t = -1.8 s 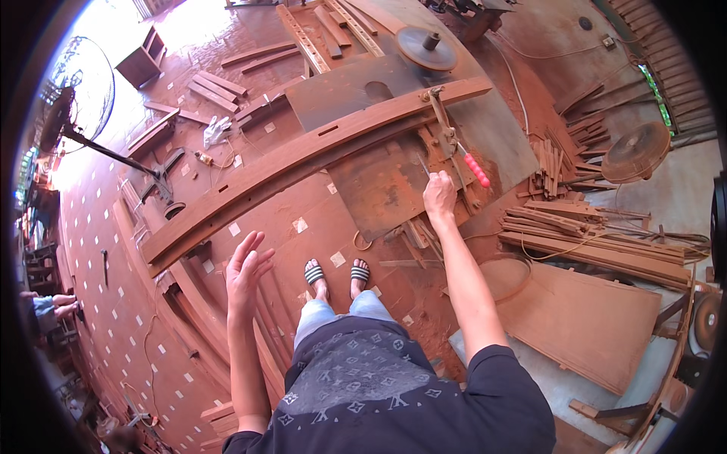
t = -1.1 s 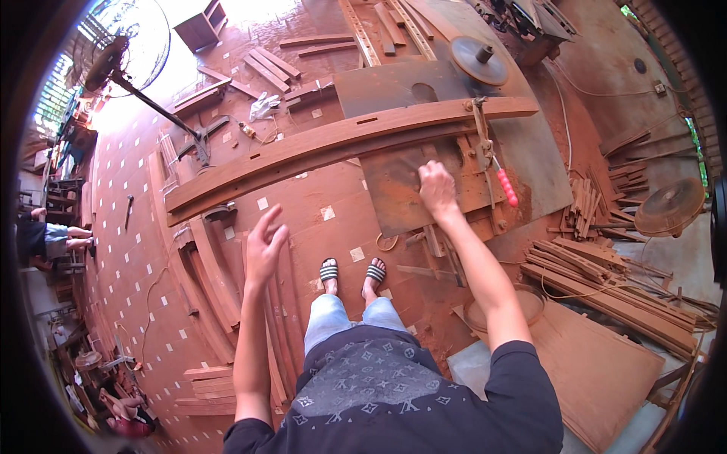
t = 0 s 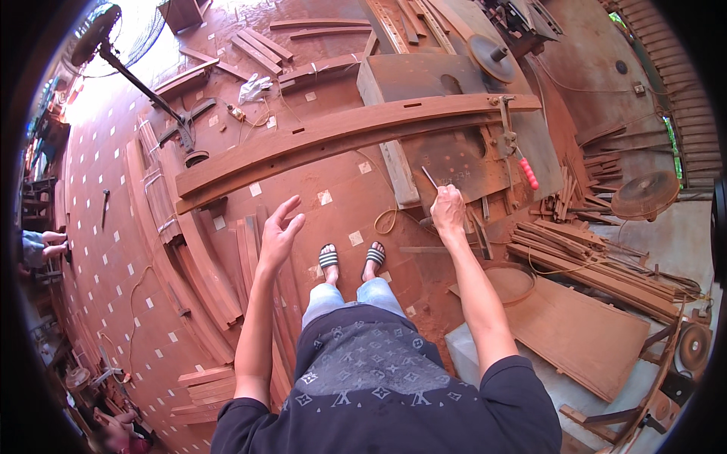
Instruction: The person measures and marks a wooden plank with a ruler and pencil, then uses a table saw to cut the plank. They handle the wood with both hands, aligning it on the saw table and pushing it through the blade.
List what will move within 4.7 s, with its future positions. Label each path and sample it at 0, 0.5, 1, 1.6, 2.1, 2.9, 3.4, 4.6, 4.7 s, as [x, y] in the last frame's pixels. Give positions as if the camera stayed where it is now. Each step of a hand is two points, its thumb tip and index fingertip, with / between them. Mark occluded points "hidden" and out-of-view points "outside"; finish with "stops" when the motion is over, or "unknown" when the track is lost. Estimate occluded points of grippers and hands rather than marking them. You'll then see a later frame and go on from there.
thin metal ruler: [433, 182] [421, 180] [472, 181] [455, 189] [428, 219] [389, 265] [346, 293] [455, 183] [455, 183]
left hand: [301, 216]/[297, 196] [293, 222]/[287, 203] [305, 228]/[300, 210] [308, 228]/[302, 210] [316, 239]/[310, 220] [336, 290]/[318, 265] [334, 284]/[333, 277] [334, 248]/[323, 236] [334, 242]/[323, 232]
right hand: [443, 194]/[441, 195] [435, 187]/[434, 186] [474, 185]/[472, 185] [465, 199]/[464, 200] [443, 224]/[442, 223] [403, 257]/[400, 255] [365, 275]/[360, 273] [382, 178]/[379, 172] [363, 187]/[361, 184]

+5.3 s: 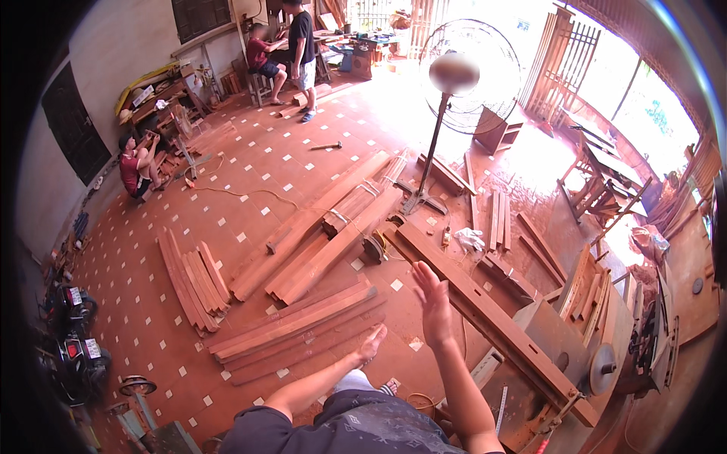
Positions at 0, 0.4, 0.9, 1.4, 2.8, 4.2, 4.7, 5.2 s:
left hand: [386, 330]/[389, 322] [350, 265]/[381, 257] [343, 266]/[370, 262] [362, 289]/[361, 285] [362, 288]/[363, 283] [370, 292]/[369, 288] stops
right hand: [437, 286]/[415, 270] [405, 331]/[411, 324] [420, 313]/[411, 317] [432, 311]/[423, 319] [419, 391]/[405, 393] [465, 349]/[452, 353] [456, 352]/[443, 355] [453, 355]/[440, 358]

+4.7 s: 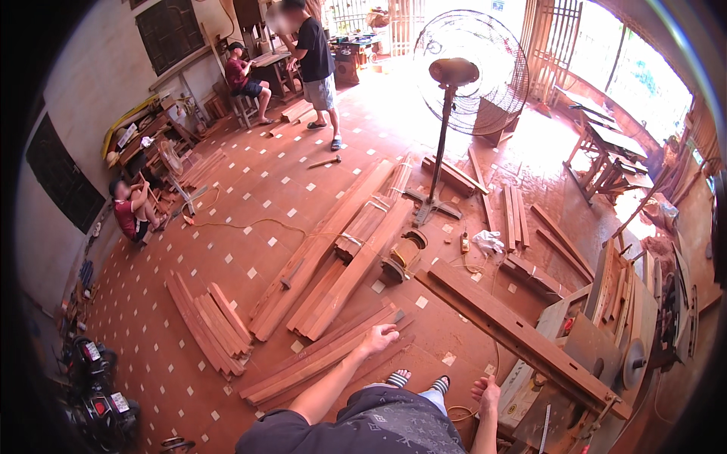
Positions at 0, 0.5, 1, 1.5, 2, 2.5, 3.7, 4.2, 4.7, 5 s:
thin metal ruler: [545, 427] [545, 427] [545, 427] [545, 427] [545, 427] [545, 427] outside [588, 430] outside outside
left hand: [399, 334]/[396, 325] [398, 333]/[395, 325] [410, 341]/[407, 329] [442, 365]/[452, 347] [422, 371]/[431, 351] [433, 380]/[447, 364] [435, 441]/[437, 421] outside outside outside
right hand: [494, 375]/[482, 380] [491, 379]/[479, 383] [479, 374]/[472, 376] [447, 350]/[436, 349] [464, 371]/[452, 381] [489, 429]/[480, 431] outside [585, 427]/[583, 426] outside outside/[566, 453]

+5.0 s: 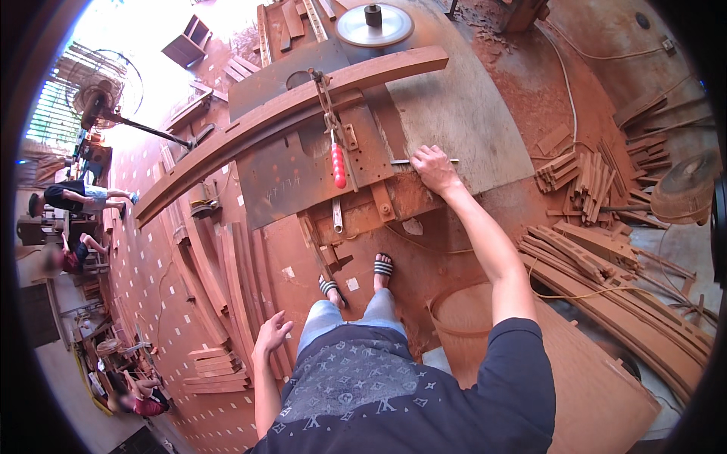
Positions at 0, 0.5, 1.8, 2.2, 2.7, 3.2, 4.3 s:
thin metal ruler: [425, 161] [430, 208] [431, 224] [333, 214] [317, 165] [342, 177] [336, 166]
left hand: [293, 323]/[282, 311] [292, 329]/[282, 315] [293, 325]/[283, 314] [295, 325]/[286, 315] [302, 342]/[294, 337] [299, 338]/[294, 335] [296, 360]/[305, 362]
right hand: [421, 165]/[418, 163] [443, 203]/[439, 200] [443, 228]/[438, 223] [345, 218]/[342, 213] [320, 171]/[325, 169] [309, 203]/[305, 192] [254, 282]/[251, 269]

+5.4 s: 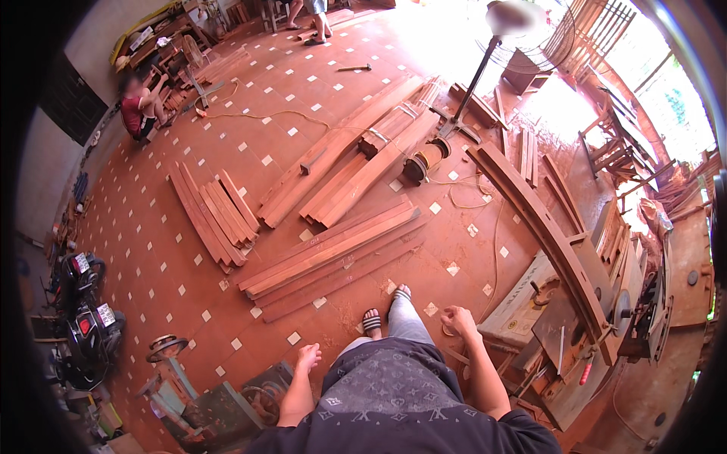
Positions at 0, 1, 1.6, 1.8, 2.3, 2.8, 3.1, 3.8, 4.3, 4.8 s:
left hand: [318, 342]/[319, 346] [321, 262]/[324, 269] [313, 125]/[314, 136] [322, 115]/[321, 125] [344, 66]/[341, 75] [366, 37]/[364, 40] [381, 10]/[379, 13] [378, 4]/[377, 7] outside outside
right hand: [444, 318]/[445, 311] [414, 182]/[416, 182] [431, 125]/[432, 131] [436, 111]/[436, 117] [441, 82]/[441, 85] [437, 30]/[440, 34] [425, 40]/[424, 41] outside outside outside

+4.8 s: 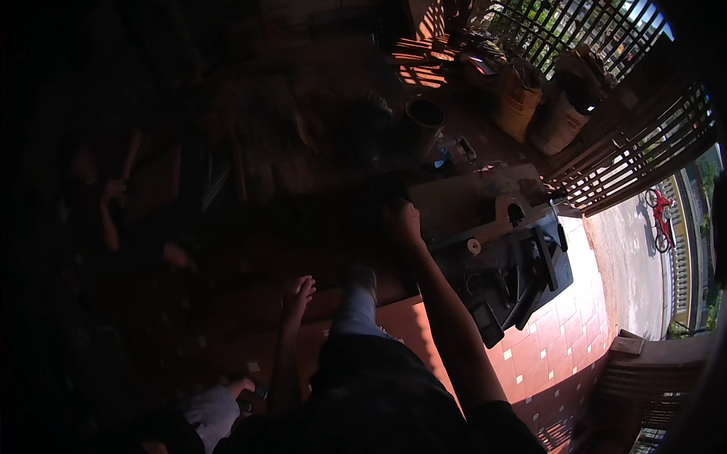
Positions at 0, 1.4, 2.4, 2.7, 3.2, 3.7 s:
angle grinder with coiled black cord: [370, 123] [356, 132] [362, 139] [361, 138] [365, 139] [358, 138]
left hand: [308, 279]/[310, 277] [365, 147]/[355, 135] [361, 144]/[354, 128] stops
right hand: [378, 209]/[390, 210] [368, 127]/[382, 133] [360, 110]/[375, 120] [361, 109]/[374, 125] [367, 119]/[379, 117] [358, 115]/[369, 120]

